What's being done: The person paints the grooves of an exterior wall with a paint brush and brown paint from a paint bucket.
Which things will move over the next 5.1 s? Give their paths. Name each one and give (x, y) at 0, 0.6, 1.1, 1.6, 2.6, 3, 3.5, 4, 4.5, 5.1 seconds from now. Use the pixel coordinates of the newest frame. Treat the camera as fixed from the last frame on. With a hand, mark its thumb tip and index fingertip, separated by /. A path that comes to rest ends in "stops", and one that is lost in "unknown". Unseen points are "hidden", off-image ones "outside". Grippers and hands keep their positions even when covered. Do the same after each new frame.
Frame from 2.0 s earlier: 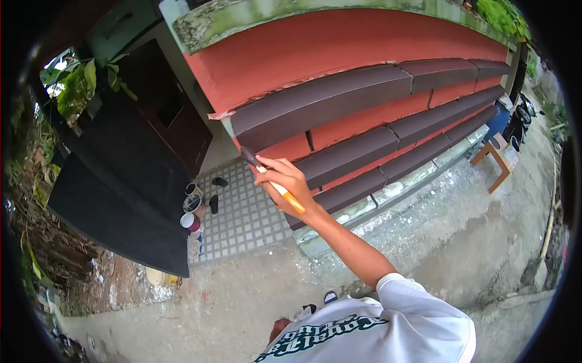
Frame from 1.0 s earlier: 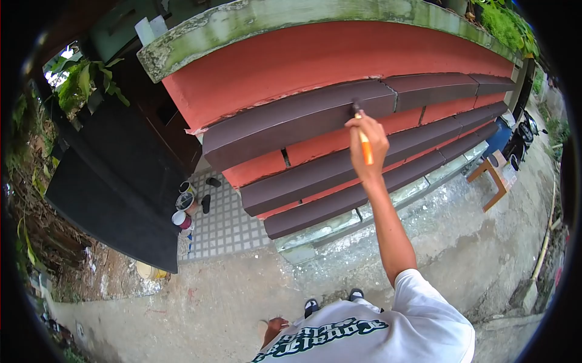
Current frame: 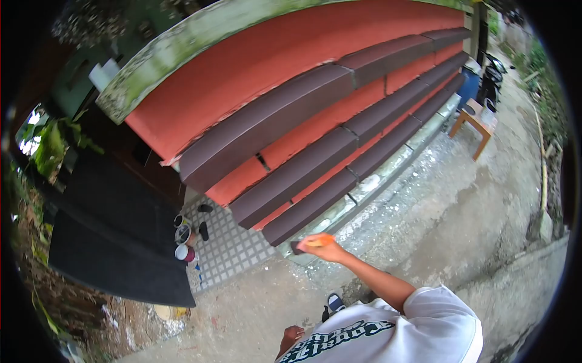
paint brush with orange-tipped wooden handle: (310, 243) (459, 237) (507, 211) (529, 151) (525, 102) (518, 92) (501, 94) (489, 109) (492, 104) (498, 98)
left hand: (300, 328)/(302, 329) (349, 269)/(350, 271) (390, 249)/(391, 252) (449, 188)/(449, 192) (478, 143)/(479, 146) (482, 124)/(482, 127) (481, 109)/(482, 110) (512, 141)/(514, 146) (505, 136)/(506, 140) (504, 132)/(504, 134)
right hand: (302, 248)/(300, 248) (460, 232)/(452, 233) (509, 206)/(503, 206) (530, 148)/(525, 150) (526, 101)/(523, 102) (518, 92)/(515, 91) (501, 93)/(501, 93) (487, 107)/(487, 108) (491, 102)/(490, 103) (500, 96)/(498, 98)

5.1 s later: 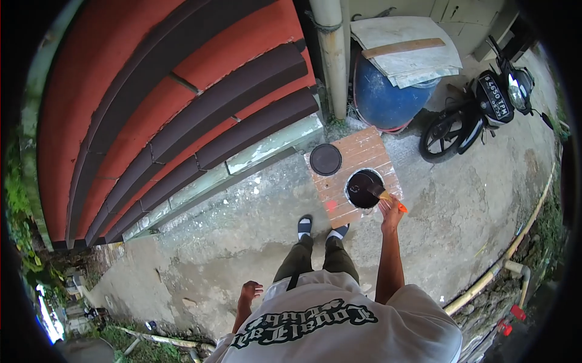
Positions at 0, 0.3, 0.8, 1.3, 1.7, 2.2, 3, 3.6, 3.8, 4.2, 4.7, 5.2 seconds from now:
paint brush with orange-tipped wooden handle: (386, 196) (385, 208) (271, 213) (137, 267) (118, 275) (96, 277) (79, 272) (65, 252) (63, 248) stops
left hand: (254, 283)/(258, 284) (255, 287)/(259, 287) (242, 308)/(246, 307) (248, 329)/(251, 327) (221, 327)/(223, 325) (204, 328)/(206, 327) (141, 310)/(142, 309) (144, 297)/(146, 297) (134, 287)/(135, 287) (123, 276)/(124, 275) stops
right hand: (395, 197)/(390, 194) (393, 205)/(388, 203) (273, 212)/(270, 209) (134, 265)/(132, 263) (117, 277)/(116, 270) (95, 278)/(94, 273) (78, 273)/(77, 269) (64, 252)/(64, 250) (62, 248)/(63, 246) stops

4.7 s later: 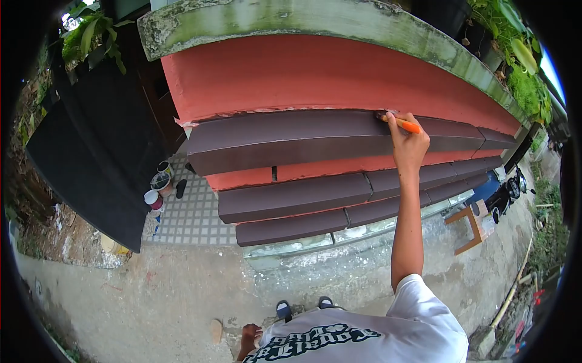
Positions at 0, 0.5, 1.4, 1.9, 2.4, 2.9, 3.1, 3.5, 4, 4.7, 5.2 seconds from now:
paint brush with orange-tipped wooden handle: (397, 122) (353, 115) (203, 119) (195, 100) (204, 95) (287, 82) (259, 94) (274, 90) (297, 88) (376, 91) (396, 94)
left hand: (255, 324)/(259, 324) (246, 319)/(249, 318) (250, 330)/(254, 330) (248, 331)/(252, 330) (252, 335)/(255, 335) (246, 326)/(251, 325) (249, 328)/(253, 328) (254, 327)/(256, 326) (251, 322)/(254, 321) (274, 315)/(276, 314) (293, 315)/(296, 315)
right hand: (393, 114)/(397, 117) (346, 110)/(354, 114) (194, 122)/(210, 120) (180, 106)/(196, 105) (197, 94)/(201, 104) (284, 82)/(296, 83) (257, 99)/(263, 95) (267, 91)/(273, 97) (293, 91)/(302, 89) (374, 96)/(380, 93) (394, 94)/(396, 98)

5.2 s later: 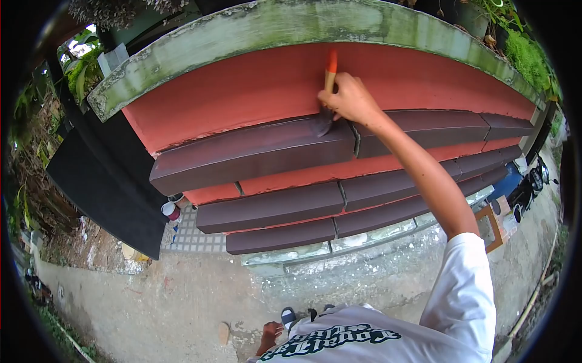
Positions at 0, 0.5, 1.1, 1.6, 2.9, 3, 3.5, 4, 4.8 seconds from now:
paint brush with orange-tipped wooden handle: (328, 92) (307, 92) (316, 98) (344, 90) (251, 112) (276, 103) (190, 124) (167, 133) (130, 150)
left hand: (277, 322)/(281, 322) (282, 322)/(285, 321) (275, 323)/(279, 322) (252, 315)/(256, 315) (231, 308)/(234, 309) (229, 306)/(232, 307) (225, 314)/(229, 316) (224, 315)/(227, 315) (224, 324)/(228, 324)
right hand: (323, 93)/(331, 96) (307, 94)/(316, 97) (314, 103)/(323, 102) (340, 91)/(349, 91) (240, 112)/(251, 118) (269, 106)/(279, 109) (179, 126)/(193, 129) (165, 139)/(173, 137) (128, 155)/(137, 152)

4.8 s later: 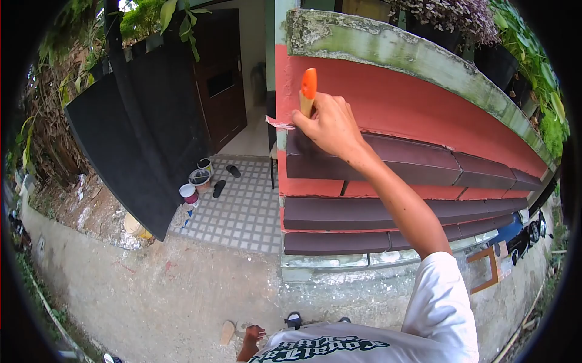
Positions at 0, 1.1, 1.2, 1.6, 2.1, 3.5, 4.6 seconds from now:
paint brush with orange-tipped wooden handle: (306, 109) (335, 103) (318, 109) (316, 111) (312, 103) (356, 116) (474, 142)
left hand: (259, 327)/(263, 327) (256, 326)/(259, 326) (256, 325)/(259, 326) (258, 320)/(260, 321) (259, 321)/(262, 321) (260, 316)/(263, 317) (296, 316)/(296, 317)
right hand: (303, 114)/(315, 116) (323, 100)/(333, 109) (305, 110)/(319, 116) (300, 114)/(316, 122) (307, 102)/(313, 112) (352, 117)/(353, 127) (472, 145)/(474, 149)

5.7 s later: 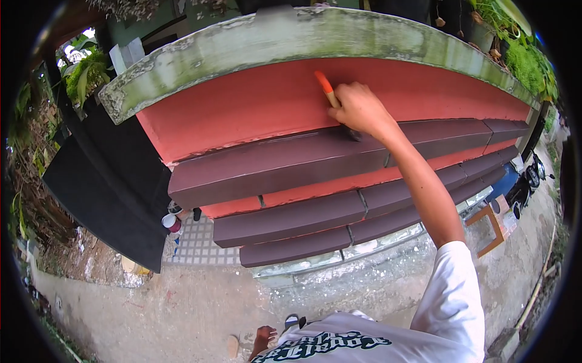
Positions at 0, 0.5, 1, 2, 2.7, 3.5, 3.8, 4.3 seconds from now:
paint brush with orange-tipped wooden handle: (336, 103) (286, 111) (235, 120) (150, 145) (205, 128) (365, 100) (351, 111) (311, 114)
left hand: (270, 327)/(274, 327) (247, 320)/(251, 322) (238, 327)/(241, 327) (231, 330)/(235, 331) (231, 325)/(234, 327) (242, 325)/(245, 325) (245, 327)/(247, 325) (241, 321)/(245, 322)
right hand: (334, 110)/(343, 106) (278, 117)/(295, 114) (227, 130)/(244, 126) (146, 151)/(157, 150) (199, 132)/(209, 137) (359, 103)/(372, 103) (344, 114)/(356, 112) (296, 118)/(309, 121)

